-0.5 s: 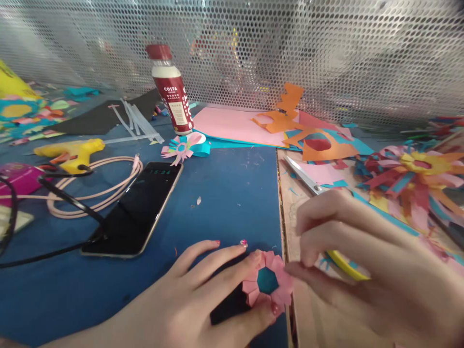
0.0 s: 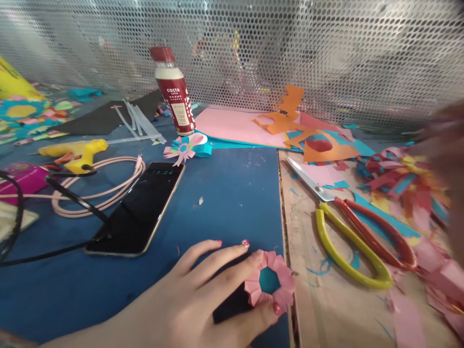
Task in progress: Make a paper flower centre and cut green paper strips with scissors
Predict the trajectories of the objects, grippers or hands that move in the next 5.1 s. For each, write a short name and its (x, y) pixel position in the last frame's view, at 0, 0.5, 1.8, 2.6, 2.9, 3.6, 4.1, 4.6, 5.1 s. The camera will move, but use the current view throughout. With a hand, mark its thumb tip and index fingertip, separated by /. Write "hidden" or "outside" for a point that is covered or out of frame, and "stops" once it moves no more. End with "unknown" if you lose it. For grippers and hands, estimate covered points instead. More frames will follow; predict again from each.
pink paper flower with blue centre: (270, 280) (268, 281) (268, 281) (269, 282) (275, 293) (280, 302) stops
left hand: (245, 323)/(275, 309) (245, 323)/(277, 314) (245, 327)/(276, 312) (230, 321)/(279, 317) (247, 308)/(281, 299) (374, 241)/(330, 252) (330, 239)/(311, 242) (306, 197)/(295, 206) (300, 253)/(284, 227)

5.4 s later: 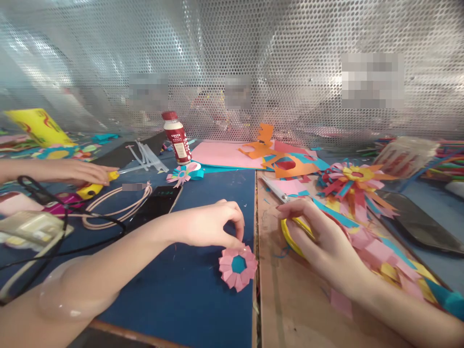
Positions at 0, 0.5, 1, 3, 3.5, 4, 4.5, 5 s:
pink paper flower with blue centre: (238, 265) (267, 243) (276, 248) (285, 260) (285, 267) (274, 251) (267, 233) (263, 230)
left hand: (247, 249)/(240, 245) (267, 224)/(263, 219) (268, 245)/(259, 262) (270, 270)/(258, 268) (275, 279)/(261, 279) (259, 260)/(262, 260) (266, 225)/(254, 236) (263, 219)/(249, 235)
right hand: (290, 224)/(281, 216) (274, 237)/(284, 259) (281, 238)/(278, 250) unknown

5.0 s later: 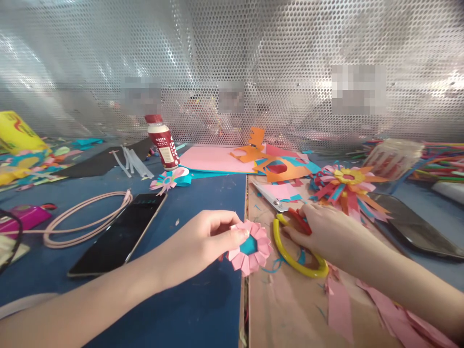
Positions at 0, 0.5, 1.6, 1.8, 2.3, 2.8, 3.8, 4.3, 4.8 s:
pink paper flower with blue centre: (249, 246) (240, 237) (212, 192) (208, 191) (206, 192) (206, 192) (205, 198) (208, 198) (220, 201)
scissors with red and yellow handles: (285, 213) (296, 206) (293, 207) (294, 207) (293, 208) (294, 207) (295, 205) (301, 202) (302, 179)
left hand: (251, 231)/(235, 251) (249, 233)/(237, 239) (212, 193)/(218, 187) (210, 194)/(215, 187) (209, 193)/(216, 187) (211, 195)/(217, 189) (211, 194)/(217, 189) (211, 192)/(217, 188) (222, 188)/(225, 198)
right hand: (288, 224)/(307, 227) (298, 218)/(316, 215) (293, 228)/(303, 205) (293, 228)/(304, 205) (291, 230)/(303, 205) (293, 228)/(304, 206) (297, 223)/(305, 209) (299, 224)/(310, 205) (295, 201)/(308, 196)

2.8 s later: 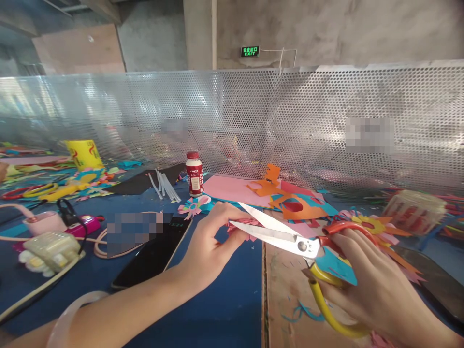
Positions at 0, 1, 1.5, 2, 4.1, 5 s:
pink paper flower with blue centre: (244, 226) (244, 231) (245, 231) (250, 234) (260, 265) (264, 275)
scissors with red and yellow handles: (315, 249) (316, 248) (321, 245) (320, 222) (302, 241) (302, 241)
left hand: (247, 229)/(253, 225) (249, 229)/(253, 225) (248, 226)/(252, 224) (253, 223)/(253, 232) (264, 252)/(265, 259) (270, 259)/(269, 266)
right hand: (315, 271)/(324, 250) (319, 266)/(326, 253) (321, 268)/(331, 249) (315, 243)/(327, 239) (378, 206)/(399, 200) (381, 264)/(359, 243)

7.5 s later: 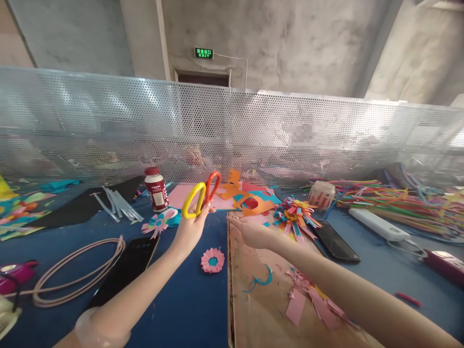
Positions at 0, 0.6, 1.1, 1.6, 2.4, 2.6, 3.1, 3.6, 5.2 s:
scissors with red and yellow handles: (202, 205) (201, 212) (204, 212) (204, 213) (208, 214) (209, 215) (208, 217) (211, 219) (212, 221)
curled blue paper trimmings: (261, 280) (261, 280) (261, 280) (261, 280) (261, 280) (267, 276) (279, 265) stops
left hand: (210, 205)/(214, 206) (211, 210)/(214, 215) (212, 212)/(216, 216) (212, 212)/(215, 216) (215, 215)/(218, 221) (215, 216)/(218, 221) (215, 216)/(218, 220) (216, 218)/(219, 219) (217, 220)/(220, 222)
right hand: (248, 234)/(228, 218) (255, 249)/(235, 237) (278, 254)/(255, 245) (278, 261)/(266, 254) outside (274, 260)/(273, 279) (269, 231)/(257, 241) (306, 241)/(293, 240) unknown

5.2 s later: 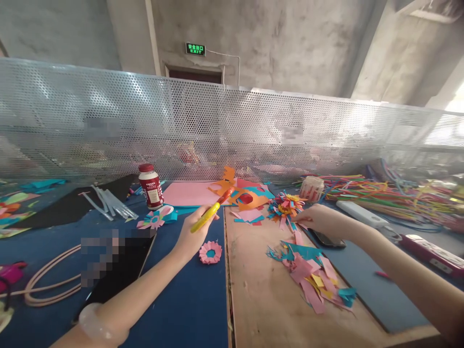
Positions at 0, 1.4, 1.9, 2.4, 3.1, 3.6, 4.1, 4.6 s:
scissors with red and yellow handles: (210, 214) (210, 220) (206, 230) (199, 227) (199, 228) (202, 228) stops
pink paper strip with notched end: hidden hidden hidden hidden hidden (240, 208) (189, 304) (189, 304)
left hand: (214, 213)/(217, 215) (209, 219)/(216, 215) (200, 231)/(208, 227) (192, 232)/(199, 225) (192, 233)/(199, 227) unknown

